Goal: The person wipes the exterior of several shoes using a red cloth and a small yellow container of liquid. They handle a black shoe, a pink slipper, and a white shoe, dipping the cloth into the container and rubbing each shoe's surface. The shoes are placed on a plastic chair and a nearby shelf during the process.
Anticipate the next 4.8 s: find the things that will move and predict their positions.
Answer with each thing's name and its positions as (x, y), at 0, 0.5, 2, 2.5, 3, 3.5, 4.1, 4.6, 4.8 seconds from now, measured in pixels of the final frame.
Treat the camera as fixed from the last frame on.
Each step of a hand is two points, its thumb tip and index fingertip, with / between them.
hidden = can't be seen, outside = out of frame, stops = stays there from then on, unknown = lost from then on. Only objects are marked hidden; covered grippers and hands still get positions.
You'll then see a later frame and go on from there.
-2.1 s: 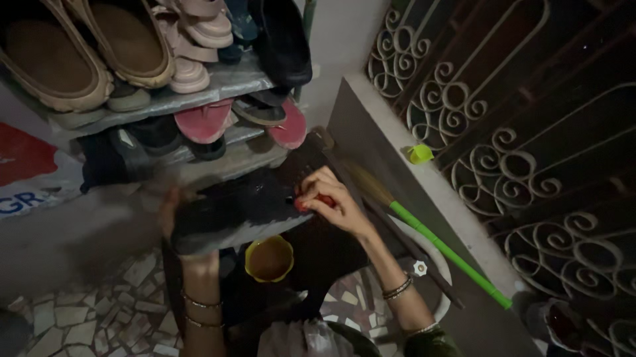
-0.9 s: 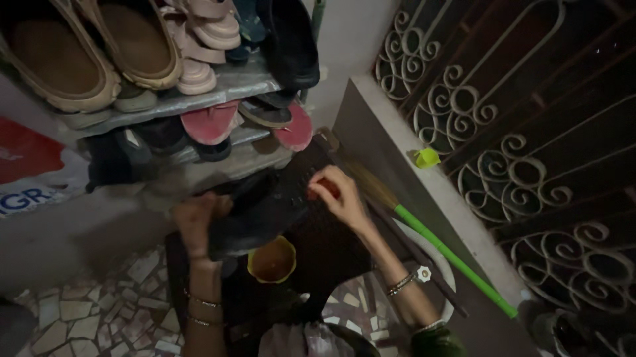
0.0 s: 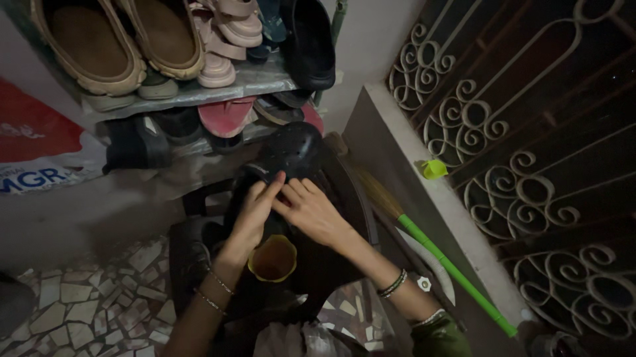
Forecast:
black clog: (278, 169) (276, 158) (238, 173) (231, 175) (242, 168) (302, 21) outside outside outside
red cloth: (300, 191) (280, 184) (309, 160) (281, 159) (337, 155) (354, 130) (354, 66) (350, 73) (348, 66)
left hand: (279, 178)/(283, 190) (265, 176)/(266, 182) (272, 203)/(274, 192) (263, 212)/(272, 203) (268, 198)/(268, 195) (335, 20)/(318, 34) outside (358, 1)/outside (322, 16)/outside
right hand: (287, 211)/(278, 199) (283, 191)/(282, 177) (304, 158)/(302, 153) (284, 158)/(280, 152) (328, 153)/(328, 147) (337, 124)/(343, 102) (337, 63)/(348, 30) (336, 65)/(347, 41) (334, 71)/(348, 30)

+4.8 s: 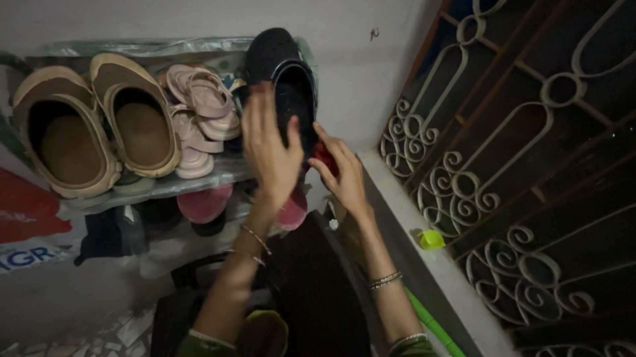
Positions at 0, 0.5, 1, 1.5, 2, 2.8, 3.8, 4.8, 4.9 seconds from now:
black clog: (283, 89) (282, 92) (282, 95) (283, 96) (287, 110) stops
red cloth: (322, 159) (314, 154) (320, 150) (319, 145) (330, 192) (284, 330) outside outside outside
black strap school shoe: (187, 340) (187, 340) (187, 340) (187, 340) (187, 340) (187, 340) (179, 341) (137, 340) (136, 330)
left hand: (292, 117)/(264, 89) (269, 99)/(261, 72) (274, 109)/(265, 75) (273, 107)/(258, 73) (268, 157)/(250, 129) outside/(243, 340) (209, 331)/(215, 321) (149, 351)/(156, 327) (142, 344)/(150, 328)
right hand: (309, 163)/(318, 127) (296, 155)/(306, 134) (303, 151)/(314, 134) (304, 147)/(309, 124) (320, 184)/(331, 163) (279, 315)/(280, 308) (278, 347)/(280, 342) (271, 345)/(267, 345) (267, 348)/(265, 347)

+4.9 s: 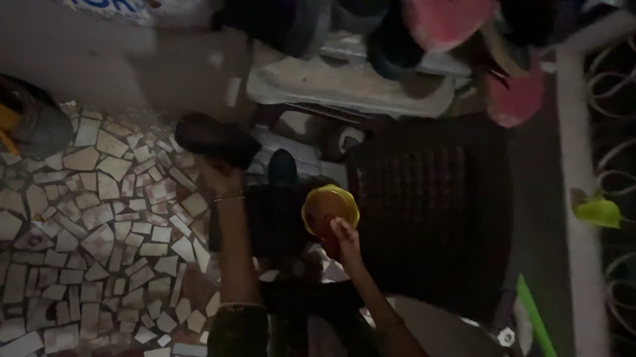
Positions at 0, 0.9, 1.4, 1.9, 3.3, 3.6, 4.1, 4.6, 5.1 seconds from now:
red cloth: (332, 239) (306, 232) (298, 231) (308, 236) (481, 167) (630, 13) (409, 186) (389, 177) (395, 186)
black strap school shoe: (219, 140) (210, 136) (202, 134) (251, 144) (500, 48) (523, 11) (377, 131) (367, 127) (363, 165)
left hand: (201, 153)/(210, 140) (218, 147)/(212, 143) (213, 146)/(216, 146) (225, 139)/(243, 145) (452, 95)/(459, 65) (501, 31)/(509, 6) (373, 145)/(374, 126) (374, 161)/(374, 148) (263, 29)/outside
right hand: (336, 223)/(330, 220) (306, 221)/(302, 217) (299, 219)/(298, 214) (308, 221)/(305, 217) (509, 165)/(516, 139) outside (391, 179)/(404, 162) (368, 174)/(387, 158) (379, 188)/(389, 168)

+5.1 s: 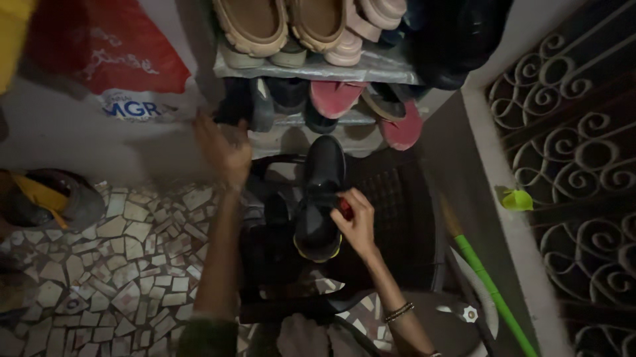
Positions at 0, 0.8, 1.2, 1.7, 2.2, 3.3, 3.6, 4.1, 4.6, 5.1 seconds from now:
red cloth: (345, 207) (345, 228) (334, 240) (333, 236) (337, 230) (332, 244) (330, 247) (329, 248) (327, 248) (330, 244)
black strap school shoe: (321, 196) (324, 223) (315, 237) (314, 232) (316, 224) (312, 238) (311, 243) (311, 243) (307, 243) (313, 238)
dark sandal with grey sole: (245, 103) (238, 201) (247, 231) (247, 227) (247, 227) (247, 227) (247, 227) hidden hidden hidden
dark navy sandal: (289, 95) (289, 95) (289, 95) (289, 95) (286, 87) (258, 226) (271, 228) (243, 214) (250, 193) (251, 187)
left hand: (242, 124)/(211, 110) (229, 243)/(229, 234) (252, 259)/(255, 246) (263, 261)/(261, 250) (285, 119)/(299, 80) (274, 260)/(274, 255) (272, 265)/(270, 259) (253, 247)/(249, 240) (238, 208)/(240, 205) (251, 207)/(251, 201)
right hand: (334, 210)/(339, 196) (334, 230)/(338, 218) (328, 244)/(327, 232) (328, 241)/(328, 228) (330, 236)/(331, 221) (324, 248)/(324, 234) (323, 253)/(322, 240) (324, 253)/(321, 241) (320, 253)/(320, 240) (322, 248)/(323, 238)

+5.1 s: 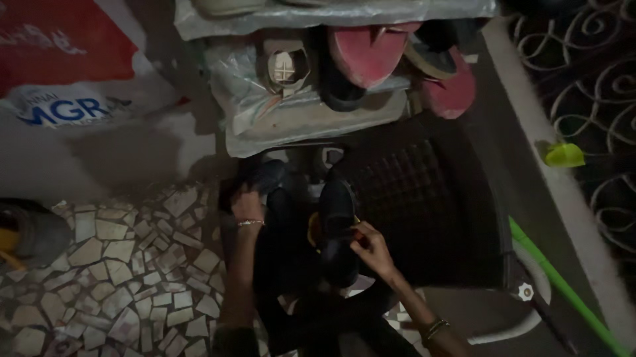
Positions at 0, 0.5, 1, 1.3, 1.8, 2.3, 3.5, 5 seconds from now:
red cloth: (359, 236) (363, 228) (366, 233) (357, 238) (341, 241) (345, 217) (379, 223) (366, 221)
black strap school shoe: (338, 231) (338, 214) (341, 225) (335, 236) (319, 240) (326, 215) (357, 215) (346, 215)
small cream sandal: (285, 65) (285, 65) (290, 98) (265, 209) (260, 229) (272, 234) stops
pink flip-flop: (368, 55) (368, 55) (368, 55) (368, 55) (368, 55) (368, 55) (288, 190) (300, 193)
left hand: (257, 202)/(257, 195) (305, 110)/(307, 76) (283, 151)/(299, 129) (266, 242)/(270, 218) (273, 245)/(268, 255) (309, 182)/(314, 161) (293, 255)/(272, 247) (314, 200)/(305, 196)
right hand: (351, 242)/(349, 230) (355, 232)/(355, 217) (357, 239)/(358, 223) (349, 244)/(348, 230) (335, 249)/(333, 234) (338, 226)/(337, 208) (374, 232)/(371, 212) (357, 228)/(360, 213)

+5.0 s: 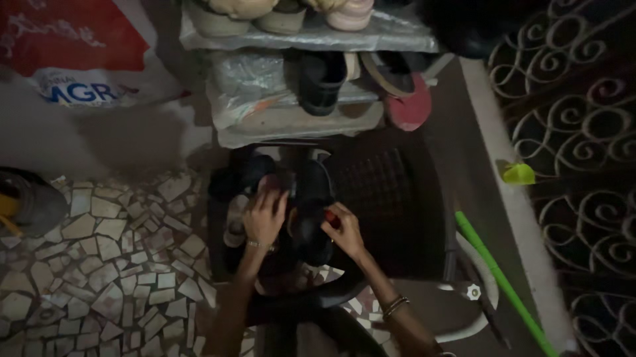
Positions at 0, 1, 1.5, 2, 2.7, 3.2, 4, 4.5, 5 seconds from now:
red cloth: (331, 217) (349, 216) (345, 221) (352, 215) (373, 225) (376, 212) (359, 223) (358, 229) (356, 232)
black strap school shoe: (313, 210) (329, 210) (325, 214) (333, 208) (354, 215) (355, 205) (339, 221) (339, 223) (336, 228)
pink flip-flop: (270, 186) (280, 214) (286, 229) stops
black lace-up shoe: (321, 81) (275, 208) (260, 202) (274, 200) (274, 200) (274, 200) hidden hidden hidden
dark sandal with tan edge: (389, 73) (389, 73) (389, 73) (389, 73) (386, 65) (357, 91) (301, 208) (282, 191) (270, 197)
left hand: (284, 194)/(276, 190) (270, 271)/(279, 252) (266, 229)/(266, 228) (308, 189)/(304, 171) (390, 92)/(407, 65) (338, 125)/(361, 108) (264, 268)/(282, 245) (260, 225)/(265, 213) (264, 231)/(263, 208)
right hand: (322, 222)/(326, 210) (338, 220)/(342, 208) (337, 226)/(337, 212) (343, 219)/(345, 206) (365, 227)/(366, 212) (368, 214)/(370, 200) (350, 228)/(351, 214) (349, 236)/(349, 223) (349, 237)/(350, 223)

